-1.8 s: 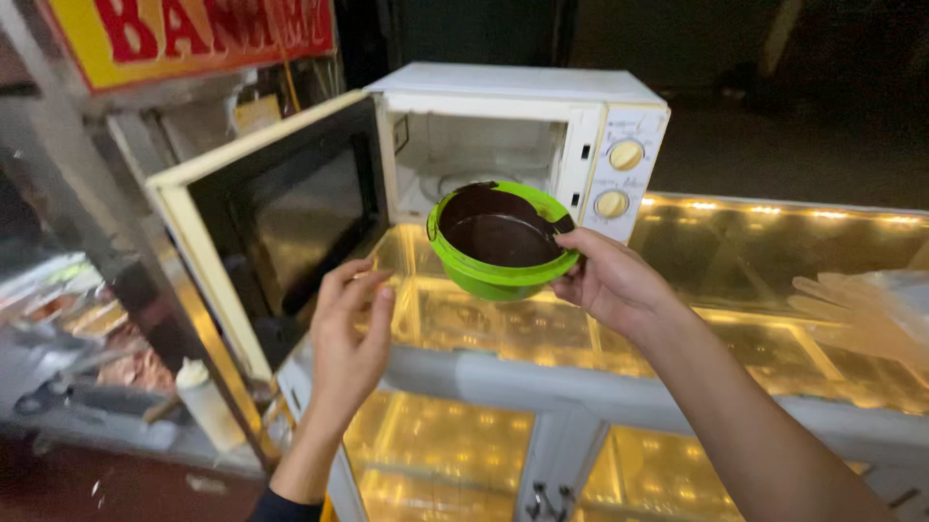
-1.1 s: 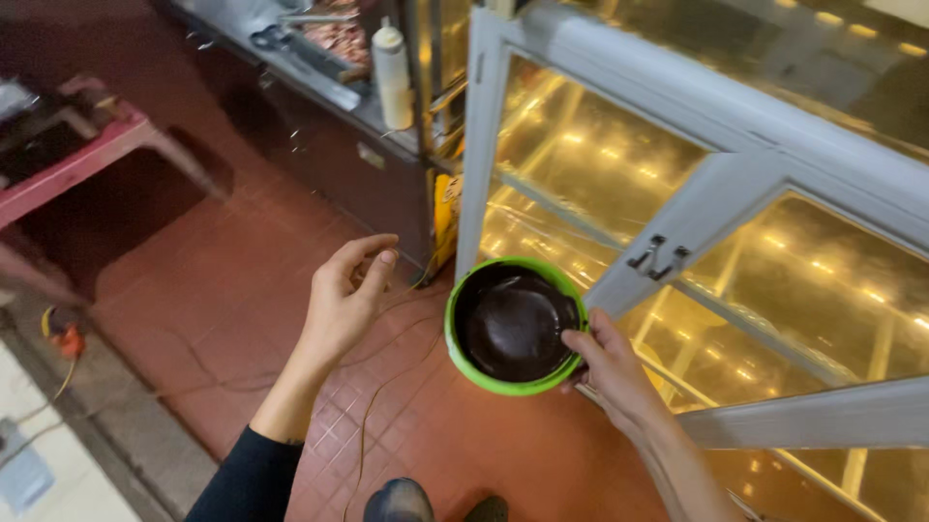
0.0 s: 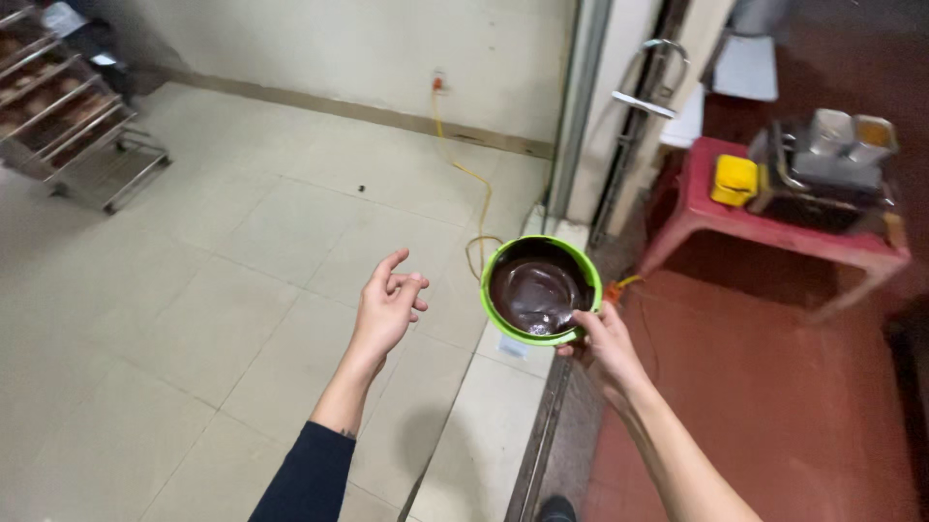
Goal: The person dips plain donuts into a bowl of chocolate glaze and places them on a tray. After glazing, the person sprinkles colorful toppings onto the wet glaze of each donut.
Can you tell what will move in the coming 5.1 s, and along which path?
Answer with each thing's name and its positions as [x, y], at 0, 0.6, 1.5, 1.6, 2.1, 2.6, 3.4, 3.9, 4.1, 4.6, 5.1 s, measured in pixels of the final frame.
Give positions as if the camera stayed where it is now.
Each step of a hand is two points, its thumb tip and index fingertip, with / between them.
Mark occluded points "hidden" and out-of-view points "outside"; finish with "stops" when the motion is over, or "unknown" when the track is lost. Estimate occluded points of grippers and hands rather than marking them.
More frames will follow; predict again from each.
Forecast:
green bowl of chocolate glaze: [541, 290] [400, 187] [183, 139] [161, 135] outside outside outside outside outside outside outside
left hand: [416, 277]/[405, 252] [294, 221]/[273, 219] [84, 188]/[63, 197] [62, 187]/[43, 191] outside outside outside outside outside outside outside
right hand: [578, 312]/[580, 311] [434, 195]/[434, 196] [212, 135]/[219, 136] [191, 132]/[197, 134] [9, 137]/[13, 140] outside outside outside outside outside outside

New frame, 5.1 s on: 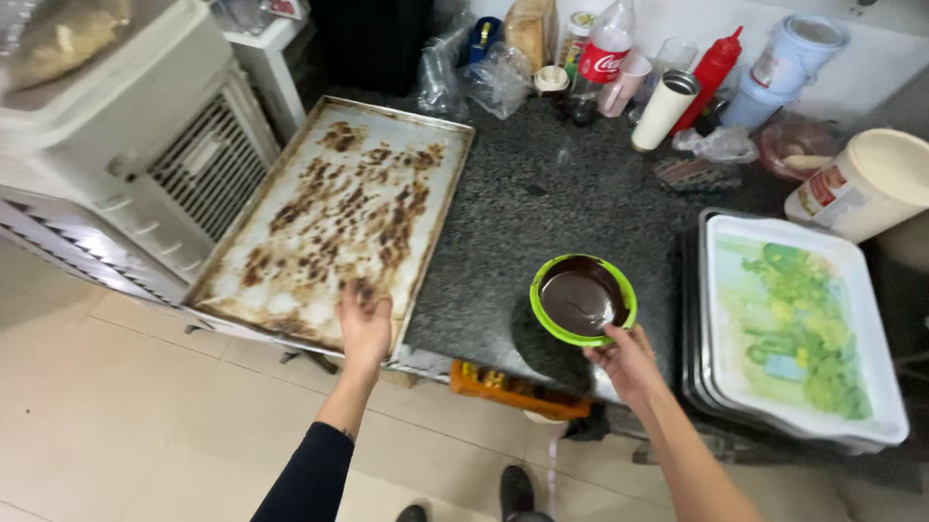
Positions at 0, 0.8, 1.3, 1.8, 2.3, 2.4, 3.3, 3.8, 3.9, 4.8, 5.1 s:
green bowl of chocolate glaze: [582, 299] [564, 199] stops
stained empty baking tray: [341, 218] [321, 132] stops
left hand: [386, 299]/[351, 279] [302, 377]/[261, 358] unknown
right hand: [608, 324]/[610, 323] [423, 296]/[419, 309] outside unknown

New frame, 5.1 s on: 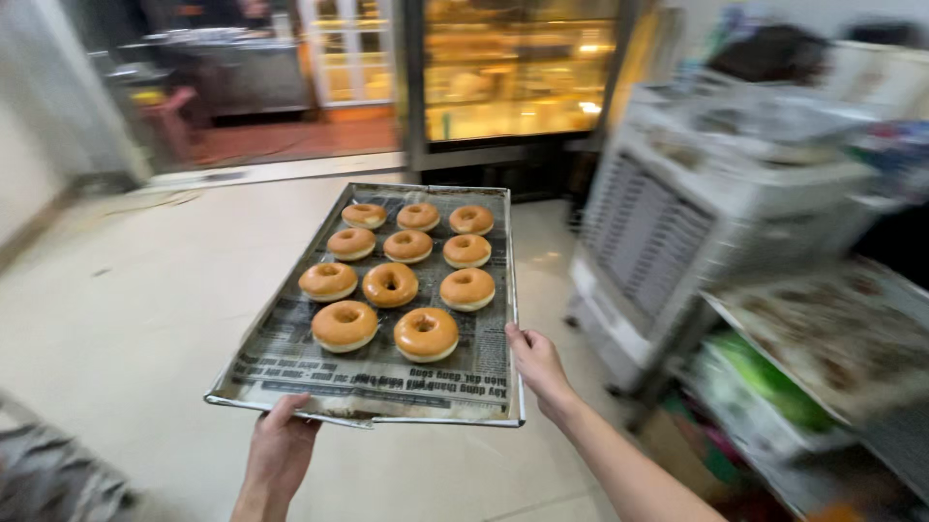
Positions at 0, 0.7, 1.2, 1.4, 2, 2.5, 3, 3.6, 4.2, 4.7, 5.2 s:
newspaper-lined tray of donuts: [395, 290] [730, 355] [805, 331] [799, 323] [798, 343] [826, 321] stops
ring donut: [425, 334] [762, 412] [812, 367] [801, 352] [771, 371] [796, 340] stops
ring donut: [345, 325] [683, 347] [761, 307] [761, 296] [743, 320] [755, 306] stops
ring donut: [467, 289] [837, 412] [882, 383] [865, 370] [837, 389] [866, 356] stops
left hand: [300, 398]/[305, 378] [627, 373]/[629, 364] [707, 304]/[707, 303] [711, 288]/[710, 286] [704, 307]/[686, 320] [926, 349]/[909, 355] outside outside outside [914, 350]/[910, 354] [834, 334]/[832, 336]
right hand: [511, 327]/[505, 350] [902, 490]/[864, 503] [905, 422]/[883, 430] [875, 400]/[858, 407] [869, 400]/[851, 413] outside outside outside outside outside outside

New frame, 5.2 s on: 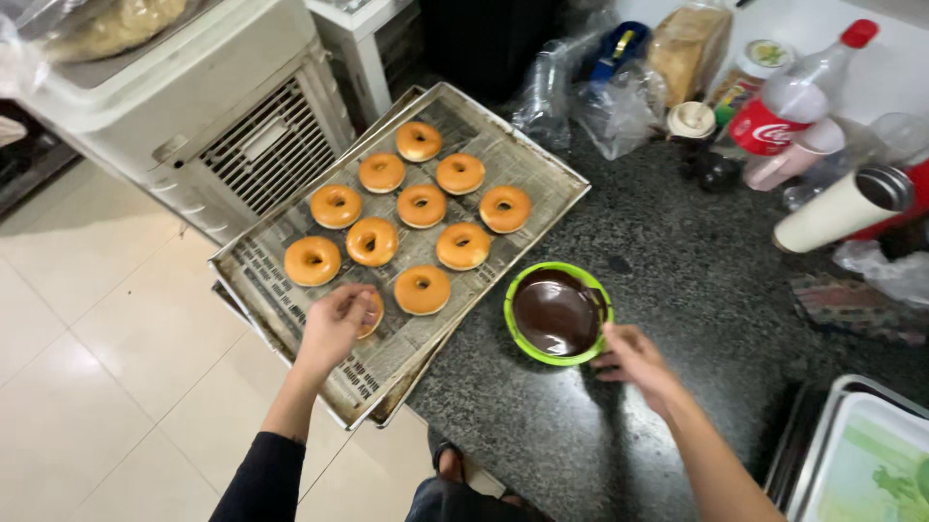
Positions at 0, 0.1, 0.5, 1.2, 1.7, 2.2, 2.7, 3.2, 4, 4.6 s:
ring donut: [363, 310] [363, 310] [357, 316] [438, 290] [587, 313] [558, 295] [559, 318] [558, 320] [571, 311] [581, 302]
left hand: [366, 297]/[374, 291] [341, 301]/[346, 297] [349, 314]/[330, 312] [451, 317]/[422, 257] [590, 352]/[581, 309] [565, 330]/[547, 295] [555, 351]/[553, 324] [553, 351]/[551, 326] [575, 339]/[564, 315] [586, 334]/[571, 310]
right hand: [610, 333]/[608, 337] [628, 315]/[630, 325] [472, 293]/[470, 299] [454, 284]/[452, 256] [631, 301]/[582, 301] [657, 300]/[647, 288] [669, 334]/[657, 334] [668, 336]/[654, 336] [667, 339]/[655, 338] [676, 341]/[662, 339]

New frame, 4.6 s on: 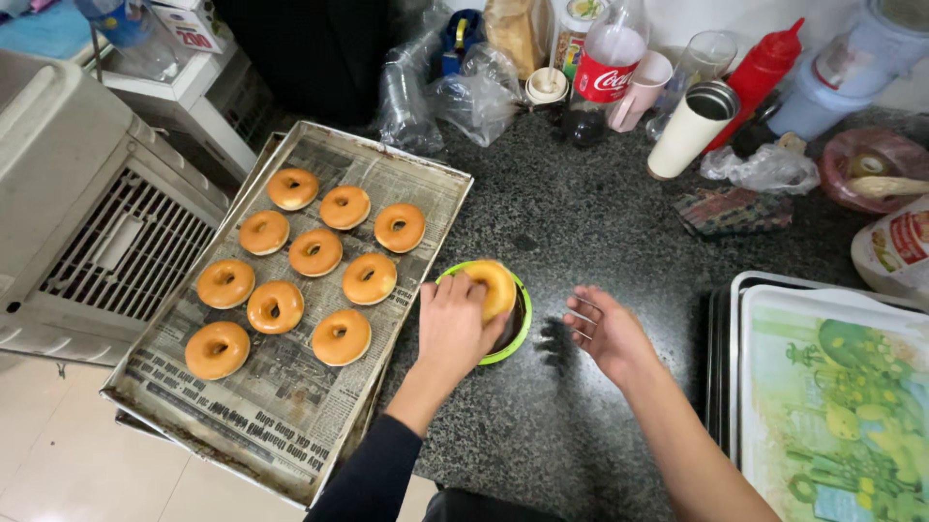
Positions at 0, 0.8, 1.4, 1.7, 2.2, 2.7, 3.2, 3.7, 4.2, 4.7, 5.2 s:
ring donut: [485, 290] [324, 353] [275, 421] stops
ring donut: [216, 349] [216, 349] [216, 349] [216, 349] [217, 349] [307, 305] [476, 295] [457, 304] [476, 314] stops
left hand: [502, 317]/[481, 300] [295, 366]/[309, 338] [239, 429]/[259, 429] [192, 390]/[202, 391] [215, 345]/[181, 345] [315, 343]/[259, 301] [489, 329]/[468, 296] [472, 336]/[453, 308] [484, 346]/[471, 316] stops
right hand: [590, 290]/[579, 293] [376, 343]/[358, 317] [328, 401]/[321, 391] [324, 365]/[318, 355] [282, 324]/[279, 321] [353, 284]/[315, 298] [501, 283]/[476, 261] [580, 274]/[558, 279] [583, 290]/[565, 295] stops

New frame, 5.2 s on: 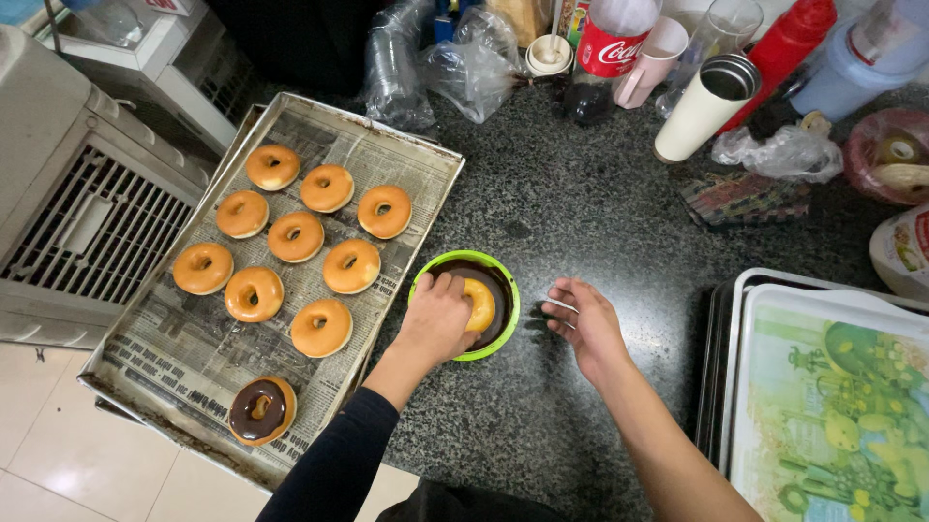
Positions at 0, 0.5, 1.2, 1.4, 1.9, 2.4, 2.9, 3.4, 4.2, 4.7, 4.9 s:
ring donut: [466, 304] [462, 299] [461, 292] [434, 281] [253, 350] [196, 382] stops
ring donut: [321, 328] [321, 328] [321, 328] [321, 328] [321, 328] [321, 328] [321, 328] [316, 329] [467, 293] [434, 280] [457, 299]
left hand: [475, 339]/[462, 311] [482, 323]/[462, 301] [476, 308]/[453, 294] [405, 287]/[426, 281] [213, 361]/[233, 342] [137, 395]/[173, 391] [128, 385]/[148, 380] [139, 351]/[182, 334] [450, 312]/[461, 308] [452, 311]/[427, 285] [466, 335]/[451, 305]
right hand: [575, 283]/[560, 285] [581, 280]/[566, 282] [583, 277]/[567, 279] [556, 275]/[541, 271] [313, 336]/[290, 315] [250, 353]/[247, 349] [264, 324]/[264, 302] [300, 370]/[277, 297] [450, 331]/[464, 251] [549, 263]/[545, 255] [567, 269]/[562, 269]

